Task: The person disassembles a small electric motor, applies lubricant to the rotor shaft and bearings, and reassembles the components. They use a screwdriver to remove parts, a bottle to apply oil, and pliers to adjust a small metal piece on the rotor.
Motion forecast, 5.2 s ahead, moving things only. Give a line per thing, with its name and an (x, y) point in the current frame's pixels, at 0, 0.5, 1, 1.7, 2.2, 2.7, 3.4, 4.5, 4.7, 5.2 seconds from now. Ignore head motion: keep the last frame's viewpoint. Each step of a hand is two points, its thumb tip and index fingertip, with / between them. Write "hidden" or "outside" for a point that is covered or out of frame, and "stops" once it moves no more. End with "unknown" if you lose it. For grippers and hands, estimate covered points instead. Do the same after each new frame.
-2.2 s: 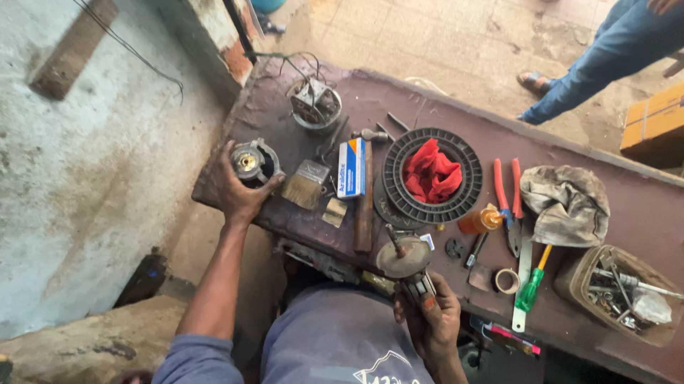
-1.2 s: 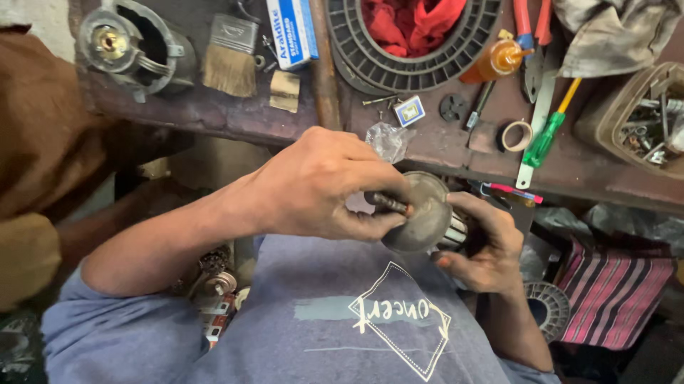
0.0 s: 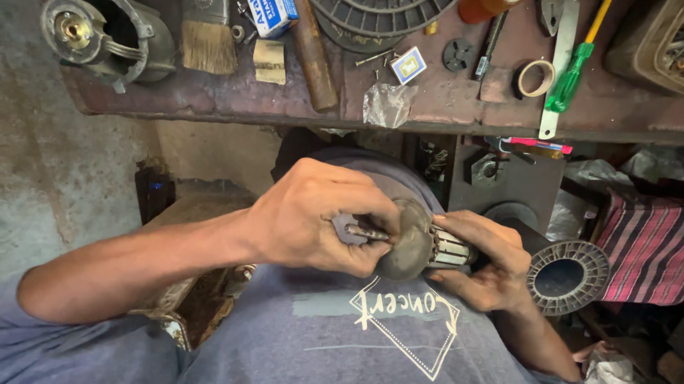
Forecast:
motor rotor with shaft and fan disc: (423, 242) (428, 218) (300, 151) (252, 176) (244, 212) (252, 212) (278, 195) (329, 160) (330, 156) (339, 168)
red-handled pliers: (549, 15) (549, 15) (549, 15) (549, 15) (549, 15) (549, 15) (549, 15) (549, 15) (549, 15) outside
left hand: (377, 247)/(387, 224) (376, 223)/(386, 167) (351, 169)/(354, 130) (228, 153)/(226, 139) (231, 198)/(221, 185) (244, 199)/(217, 201) (277, 202)/(259, 180) (337, 184)/(320, 150) (340, 182)/(323, 147) (345, 193)/(329, 161)
right hand: (431, 274)/(440, 218) (432, 252)/(448, 202) (354, 188)/(372, 148) (290, 192)/(291, 171) (275, 227)/(277, 211) (275, 228)/(277, 208) (309, 225)/(305, 195) outside outside (513, 4)/outside

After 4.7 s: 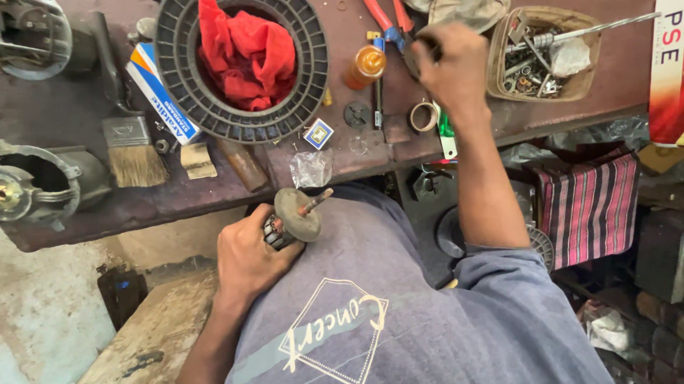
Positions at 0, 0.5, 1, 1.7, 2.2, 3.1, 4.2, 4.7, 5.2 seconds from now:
motor rotor with shaft and fan disc: (291, 219) (301, 226) (297, 234) (334, 211) (342, 194) (350, 194) (301, 205) (291, 198) (290, 192)
red-handled pliers: (395, 27) (394, 30) (407, 108) (427, 235) (411, 250) (406, 249) (396, 162) (417, 155) (409, 47)
left hand: (305, 238)/(282, 213) (313, 245)/(291, 222) (307, 254)/(289, 231) (340, 238)/(330, 208) (347, 216)/(333, 184) (344, 209)/(334, 181) (316, 224)/(307, 202) (310, 218)/(301, 196) (310, 211)/(299, 191)
right hand: (421, 46)/(427, 32) (399, 55)/(416, 35) outside (417, 247)/(425, 199) (411, 275)/(401, 264) (415, 279)/(402, 267) (390, 183)/(376, 172) (412, 169)/(406, 162) (397, 82)/(420, 48)

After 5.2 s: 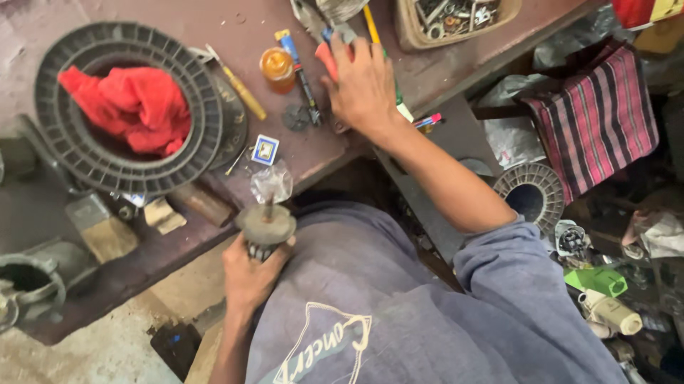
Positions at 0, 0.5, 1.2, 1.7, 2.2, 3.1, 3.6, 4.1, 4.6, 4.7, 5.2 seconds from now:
motor rotor with shaft and fan disc: (265, 230) (261, 224) (275, 219) (291, 210) (273, 239) (190, 312) (179, 330) (174, 334) (146, 354) (141, 355) (99, 380)
red-handled pliers: (327, 45) (333, 57) stops
left hand: (290, 241)/(275, 225) (286, 232)/(271, 220) (299, 228)/(284, 212) (313, 227)/(289, 210) (292, 254)/(271, 241) (214, 317)/(189, 308) (196, 335)/(175, 329) (189, 342)/(165, 336) (168, 354)/(142, 353) (163, 357)/(136, 358) outside/(93, 381)
right hand: (329, 84)/(335, 43) (482, 12)/outside (473, 23)/(470, 16) outside outside (211, 287)/(188, 278) (198, 322)/(175, 306) (189, 330)/(174, 318) (151, 351)/(134, 343) (148, 352)/(131, 344) (47, 330)/outside

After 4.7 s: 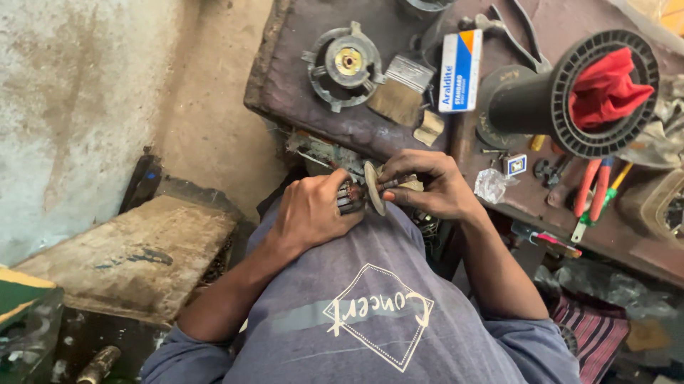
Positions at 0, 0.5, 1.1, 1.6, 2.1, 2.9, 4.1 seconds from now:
motor rotor with shaft and fan disc: (363, 191) (301, 164) (284, 159) (345, 168) (497, 225) (673, 335) outside
metal motor housing with brass bushing: (344, 67) (344, 67) (388, 120) (352, 104) (352, 104) (502, 218) (571, 226)
left hand: (363, 208)/(346, 186) (312, 186)/(293, 158) (295, 184)/(291, 144) (376, 200)/(375, 136) (401, 141)/(384, 70) (548, 183)/(566, 179) (683, 162)/(667, 179)
right hand: (385, 199)/(383, 180) (358, 105)/(374, 41) (385, 136)/(409, 80) (390, 189)/(408, 132) (473, 246)/(477, 220) (668, 361)/outside outside

